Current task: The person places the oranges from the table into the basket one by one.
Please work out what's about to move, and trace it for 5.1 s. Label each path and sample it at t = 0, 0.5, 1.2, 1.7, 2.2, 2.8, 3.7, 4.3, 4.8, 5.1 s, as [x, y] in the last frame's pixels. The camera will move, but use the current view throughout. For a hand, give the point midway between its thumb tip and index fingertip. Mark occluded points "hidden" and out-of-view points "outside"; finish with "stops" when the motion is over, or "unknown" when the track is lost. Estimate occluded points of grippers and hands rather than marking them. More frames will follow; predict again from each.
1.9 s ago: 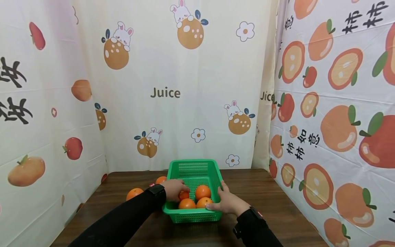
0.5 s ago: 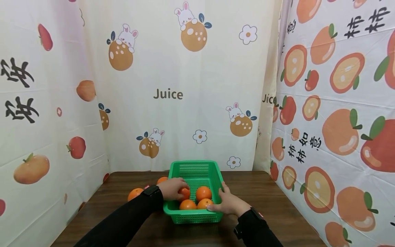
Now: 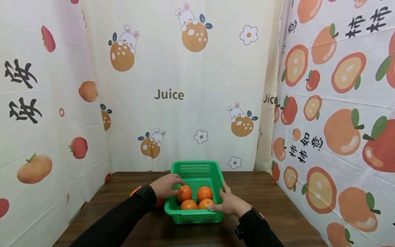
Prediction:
left hand: [181, 191] [172, 188] [160, 190] [154, 196] [145, 201] [145, 202] [146, 199] [144, 200] stops

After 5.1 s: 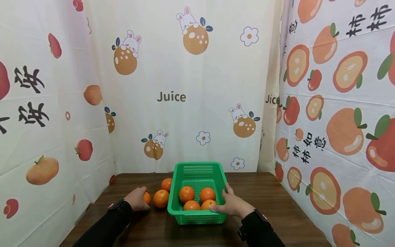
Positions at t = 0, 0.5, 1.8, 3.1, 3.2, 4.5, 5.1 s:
orange: [143, 199] [143, 198] [149, 187] [170, 177] [171, 176] [178, 173] [183, 174]
left hand: [147, 203] [147, 202] [153, 192] [177, 181] [177, 181] [183, 177] [188, 178]

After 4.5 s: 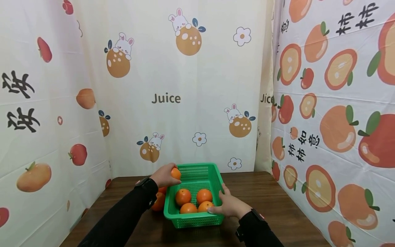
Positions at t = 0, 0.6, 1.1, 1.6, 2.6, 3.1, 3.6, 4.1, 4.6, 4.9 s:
orange: [174, 175] [179, 176] [179, 174] [178, 169] [180, 173] [180, 176] [181, 178] [181, 179] stops

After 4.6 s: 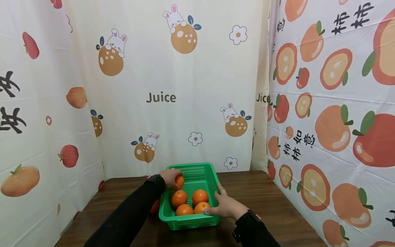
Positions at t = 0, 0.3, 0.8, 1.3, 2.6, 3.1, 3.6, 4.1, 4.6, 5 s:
orange: [177, 181] [178, 182] [178, 183] [178, 184] [179, 187] [180, 187] [183, 187] stops
left hand: [180, 183] [180, 184] [180, 185] [181, 186] [181, 188] [180, 188] [180, 189] [179, 190] [175, 191] [172, 192]

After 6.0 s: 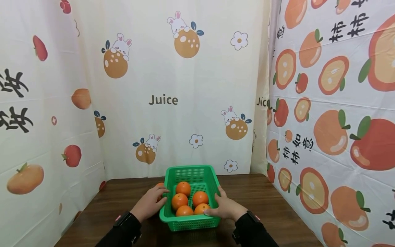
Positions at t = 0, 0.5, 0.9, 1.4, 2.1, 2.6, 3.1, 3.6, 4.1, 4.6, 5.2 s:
orange: [154, 205] [154, 205] [154, 205] [154, 205] [154, 205] [154, 205] [154, 209] [153, 214] [154, 217] stops
left hand: [167, 198] [165, 197] [160, 197] [158, 204] [157, 204] [158, 206] [158, 213] [156, 222] [157, 223] stops

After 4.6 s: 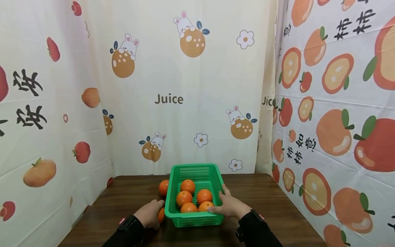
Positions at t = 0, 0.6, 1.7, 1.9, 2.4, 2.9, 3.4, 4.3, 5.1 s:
orange: [158, 215] [158, 214] [162, 185] [165, 185] [172, 184] [177, 184] [179, 182] [183, 178] [193, 176]
left hand: [160, 221] [160, 220] [169, 188] [171, 188] [176, 186] [182, 187] [185, 186] [188, 182] [197, 180]

